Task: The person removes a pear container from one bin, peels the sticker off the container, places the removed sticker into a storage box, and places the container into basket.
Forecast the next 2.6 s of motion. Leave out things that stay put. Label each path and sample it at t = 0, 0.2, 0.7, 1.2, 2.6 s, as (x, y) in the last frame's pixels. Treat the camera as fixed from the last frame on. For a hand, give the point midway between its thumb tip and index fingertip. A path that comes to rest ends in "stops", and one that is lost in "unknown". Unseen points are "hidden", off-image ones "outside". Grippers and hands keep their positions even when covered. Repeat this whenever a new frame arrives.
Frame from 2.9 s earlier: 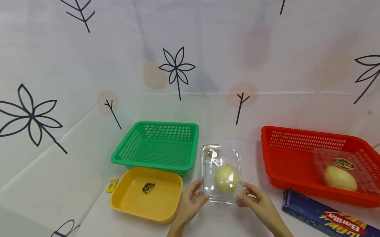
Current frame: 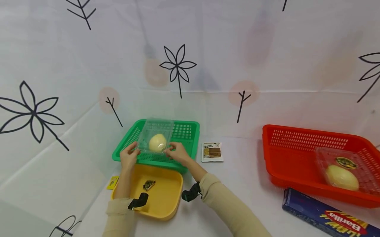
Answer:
clear plastic pear container: (156, 137) (156, 139) (153, 141) stops
right hand: (171, 147) (170, 149) (167, 149) (167, 153) (208, 149)

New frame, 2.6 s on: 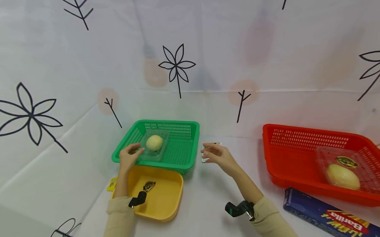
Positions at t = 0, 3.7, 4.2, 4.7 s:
clear plastic pear container: (347, 169) (305, 164) (304, 162) (305, 159)
round black and yellow sticker: (347, 162) (306, 157) (303, 156) (306, 151)
left hand: (147, 147) (308, 163) (308, 168) (308, 164)

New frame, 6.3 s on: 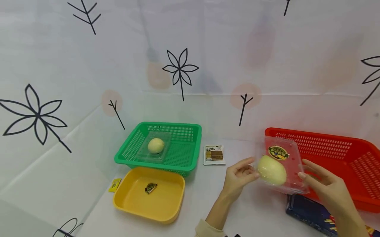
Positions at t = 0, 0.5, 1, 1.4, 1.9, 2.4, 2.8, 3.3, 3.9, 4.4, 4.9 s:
clear plastic pear container: (280, 165) (256, 170) (238, 178) (233, 188) (233, 192) stops
round black and yellow sticker: (278, 153) (256, 159) (237, 168) (233, 176) (233, 181) stops
left hand: (263, 169) (241, 174) (224, 182) (221, 187) (222, 188) (228, 169) (240, 170) (245, 175) (244, 178) stops
right hand: (309, 166) (282, 172) (261, 180) (256, 190) (255, 193) (254, 184) stops

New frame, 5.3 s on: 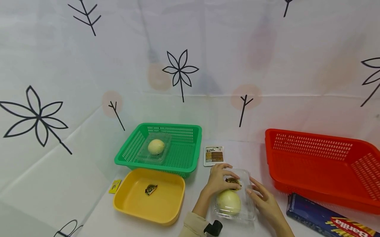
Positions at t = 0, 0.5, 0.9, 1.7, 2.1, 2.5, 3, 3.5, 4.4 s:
left hand: (245, 184) (244, 185) (240, 179) (232, 181) (234, 183) (234, 181) (234, 180) stops

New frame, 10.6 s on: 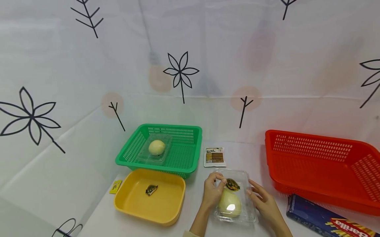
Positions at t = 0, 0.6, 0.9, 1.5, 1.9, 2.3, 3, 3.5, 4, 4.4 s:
round black and yellow sticker: (232, 184) (231, 184) (231, 184) (231, 184) (231, 183) (230, 183) (226, 177) (228, 178) (222, 176) (198, 181)
left hand: (231, 183) (231, 182) (231, 182) (230, 182) (230, 182) (230, 181) (228, 179) (229, 179) (222, 179) (196, 182)

